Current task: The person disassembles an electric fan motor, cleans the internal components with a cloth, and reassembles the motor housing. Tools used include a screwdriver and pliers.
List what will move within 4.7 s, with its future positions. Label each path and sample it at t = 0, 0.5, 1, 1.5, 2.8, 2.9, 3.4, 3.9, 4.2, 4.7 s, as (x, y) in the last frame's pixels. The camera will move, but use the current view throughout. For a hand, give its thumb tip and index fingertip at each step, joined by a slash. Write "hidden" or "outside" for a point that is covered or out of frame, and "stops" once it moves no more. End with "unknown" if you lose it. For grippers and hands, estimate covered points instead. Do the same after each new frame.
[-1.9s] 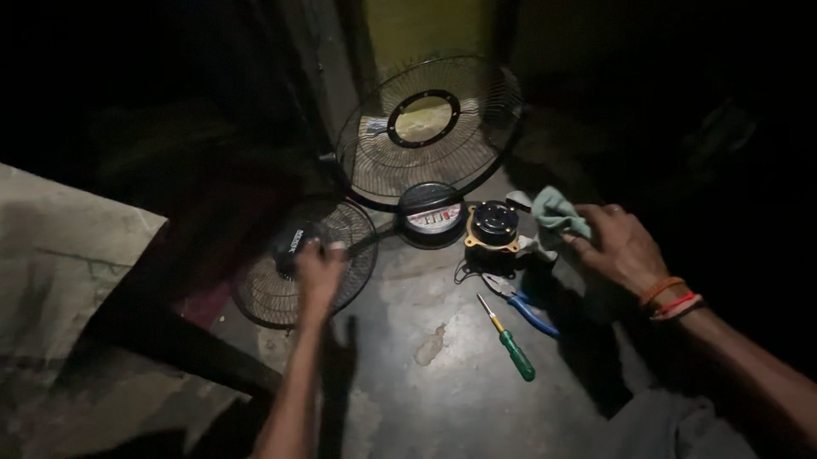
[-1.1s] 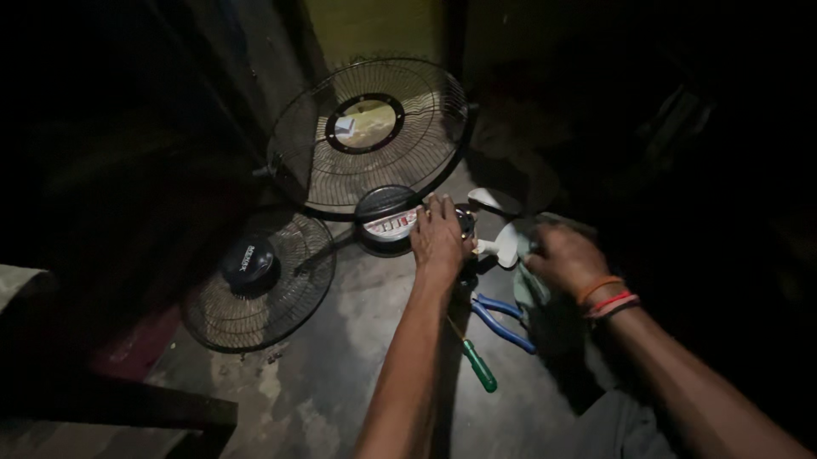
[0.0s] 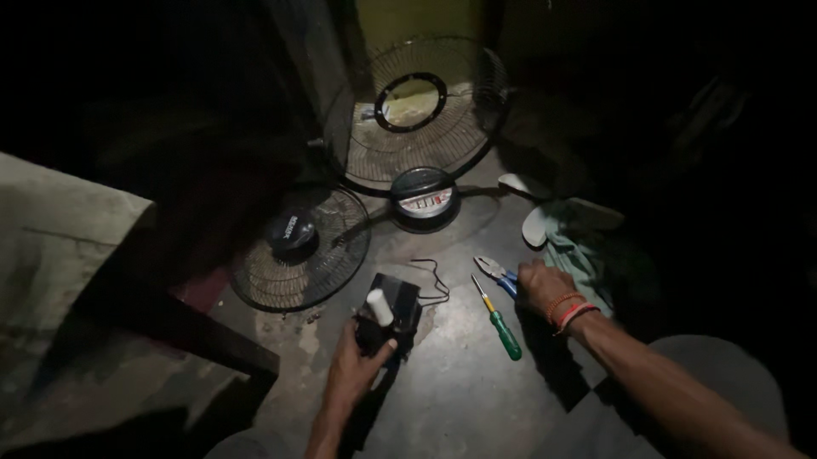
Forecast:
metal fan motor with white capacitor: (379, 331) (380, 328) (374, 329) (376, 349) (380, 338) hidden hidden hidden hidden hidden
green-handled screwdriver: (499, 323) (499, 323) (499, 323) (499, 323) (418, 318) (425, 312) (447, 282) stops
blue-handled pliers: (506, 278) (503, 271) (503, 266) (494, 262) (496, 279) stops
left hand: (393, 340)/(356, 317) (397, 342)/(354, 315) (396, 342)/(348, 306) (392, 361)/(344, 314) (402, 353)/(371, 284) (403, 352)/(374, 285) (398, 351)/(381, 285) stops
right hand: (524, 295)/(527, 276) (499, 278)/(523, 286) (498, 273)/(521, 287) (490, 277)/(509, 275) (424, 330)/(416, 308) (426, 330)/(417, 305) (443, 291)/(456, 264) (440, 288)/(454, 260) (438, 292)/(452, 265) (437, 291)/(448, 263)

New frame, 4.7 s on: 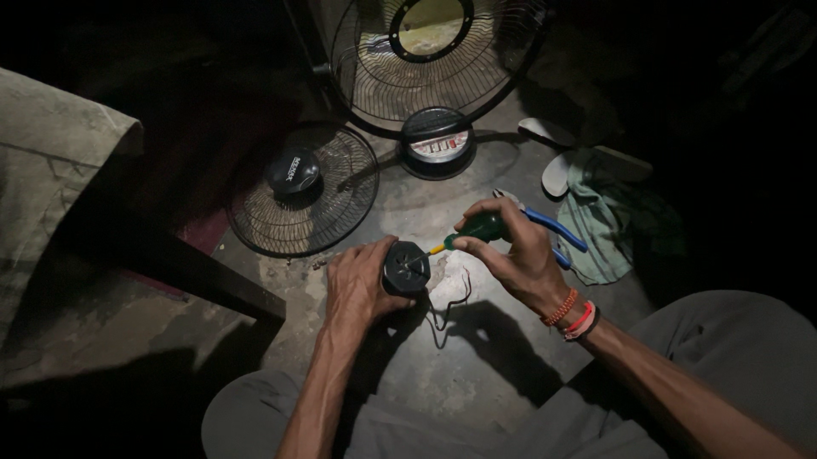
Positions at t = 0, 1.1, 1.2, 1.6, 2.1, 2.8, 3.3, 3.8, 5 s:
green-handled screwdriver: (465, 236) (457, 224) (458, 224) (474, 234) (446, 249) (439, 248) (432, 247) (427, 244) (442, 244)
left hand: (408, 308)/(391, 238) (413, 312)/(402, 241) (416, 312)/(407, 241) (419, 308)/(405, 239) stops
right hand: (457, 245)/(470, 216) (454, 228)/(455, 180) (454, 227)/(455, 191) (482, 240)/(486, 226) (445, 258)/(456, 240) (445, 247)/(446, 222) (436, 246)/(439, 209) (443, 243)/(426, 210) (461, 239)/(453, 219)

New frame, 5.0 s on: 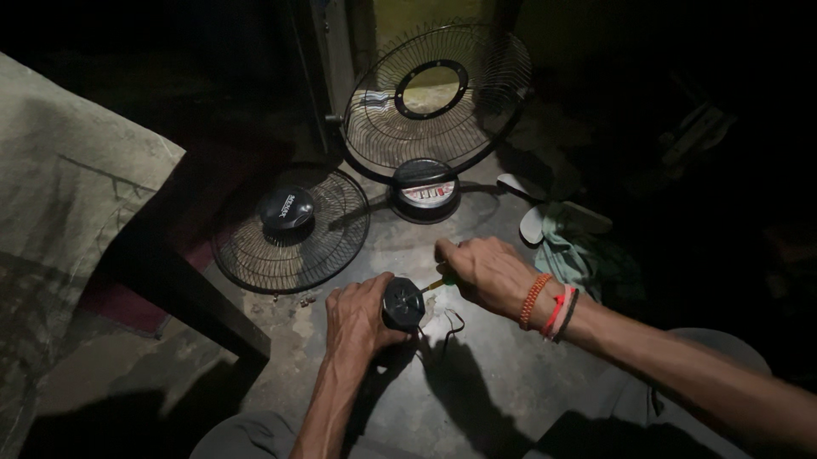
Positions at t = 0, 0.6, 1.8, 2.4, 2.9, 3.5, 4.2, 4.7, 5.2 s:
black plastic motor cover: (402, 305) (402, 302) (399, 302) (404, 303) (404, 304) (384, 313) (383, 316) (389, 321) (394, 323)
green-handled screwdriver: (448, 278) (450, 278) (491, 308) stops
left hand: (404, 341)/(388, 276) (404, 341)/(390, 275) (404, 337)/(389, 276) (404, 340)/(389, 277) (406, 345)/(386, 272) (381, 352)/(331, 296) (381, 357)/(356, 319) (390, 363)/(366, 301) (403, 366)/(381, 312)
right hand: (452, 275)/(444, 257) (460, 285)/(442, 265) (406, 300)/(410, 289) (428, 281)/(430, 277) (459, 273)/(463, 264) (388, 343)/(381, 280) (392, 346)/(381, 284) (401, 350)/(396, 288) (403, 346)/(396, 288)

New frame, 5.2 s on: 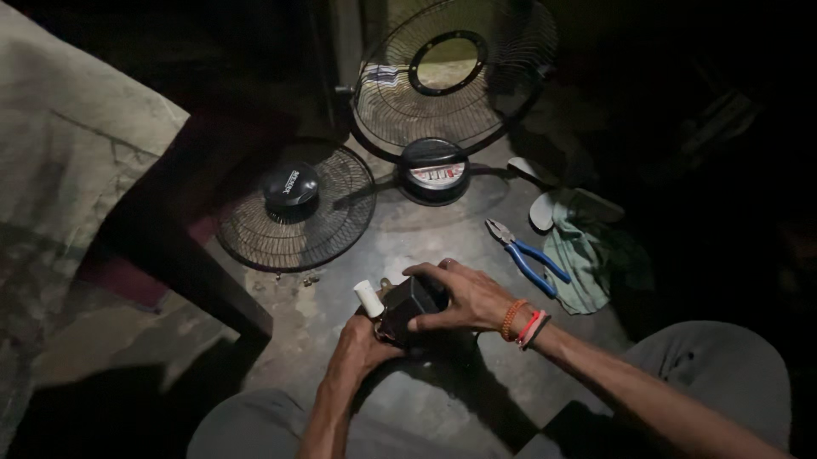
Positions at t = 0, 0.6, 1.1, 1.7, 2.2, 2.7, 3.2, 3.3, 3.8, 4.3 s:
metal fan motor with white capacitor: (386, 316) (400, 303) (403, 306) (397, 309) (411, 305) (403, 314) (402, 315) (400, 313) (408, 320) (427, 321)
black plastic motor cover: (415, 307) (469, 258) (540, 242) (484, 282) (492, 277) (483, 312) (480, 365) stops
left hand: (417, 352)/(395, 298) (412, 331)/(392, 289) (411, 335)/(393, 297) (340, 325)/(329, 286) (425, 305)/(419, 267) (412, 326)/(407, 296) (421, 324)/(411, 315) (391, 310)/(383, 293) (412, 320)/(365, 291) (428, 313)/(399, 292)
right hand: (419, 331)/(412, 274) (474, 292)/(473, 228) (548, 238)/(562, 225) (496, 277)/(495, 258) (500, 272)/(494, 254) (491, 337)/(482, 283) (451, 338)/(445, 309) (445, 344)/(447, 330) (446, 314)/(446, 302) (451, 336)/(459, 302)

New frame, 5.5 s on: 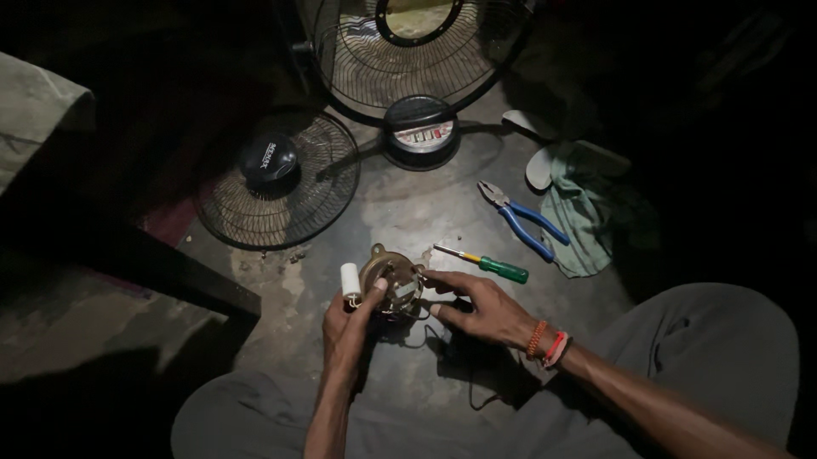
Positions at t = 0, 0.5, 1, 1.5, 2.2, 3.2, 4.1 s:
light green cloth: (577, 214) (577, 214) (577, 214) (577, 214) (577, 214) (577, 214) (568, 184)
metal fan motor with white capacitor: (391, 283) (397, 281) (395, 282) (375, 274) (370, 281) (374, 281) (362, 276)
left hand: (380, 285)/(374, 284) (369, 282)/(390, 291) (366, 284)/(386, 288) (341, 274)/(366, 274) (330, 281)/(345, 305) (342, 276)/(339, 274) (323, 280)/(327, 280)
right hand: (434, 312)/(422, 270) (436, 302)/(423, 264) (436, 304)/(421, 267) (414, 299)/(397, 259) (420, 312)/(389, 282) (420, 312)/(390, 288) (581, 188)/(596, 185)

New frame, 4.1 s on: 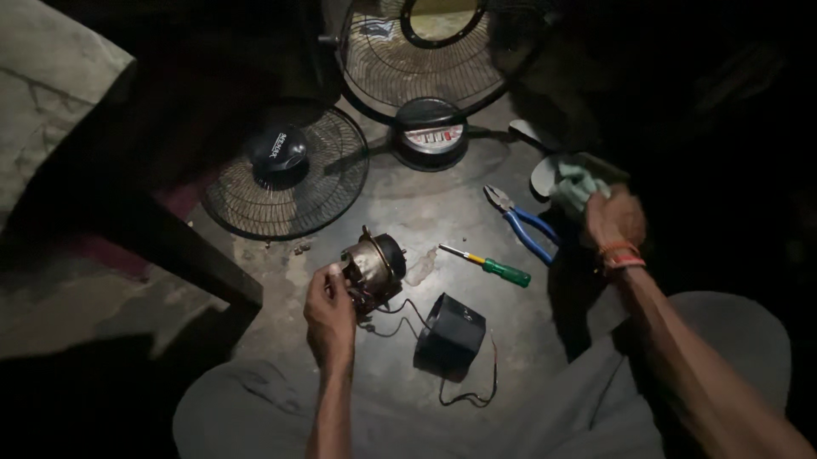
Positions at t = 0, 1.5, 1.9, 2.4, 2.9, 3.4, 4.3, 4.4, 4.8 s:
light green cloth: (581, 189) (449, 235) (441, 252) (441, 245) (481, 239) (470, 247) (507, 199) (493, 209) (460, 216)
metal fan motor with white capacitor: (371, 268) (369, 271) (378, 270) (382, 273) (444, 284) (413, 259) (395, 264) (397, 266) (416, 264)
left hand: (335, 269)/(338, 270) (373, 268)/(335, 248) (394, 282)/(343, 250) (405, 288)/(359, 242) (480, 305)/(433, 239) (429, 269)/(387, 249) (371, 267)/(369, 265) (364, 267)/(372, 267) (401, 278)/(388, 258)
right hand: (592, 194)/(606, 193) (466, 212)/(461, 225) (454, 248)/(442, 236) (427, 260)/(419, 234) (467, 243)/(447, 239) (455, 248)/(443, 220) (524, 195)/(511, 189) (515, 205)/(496, 200) (454, 249)/(436, 226)

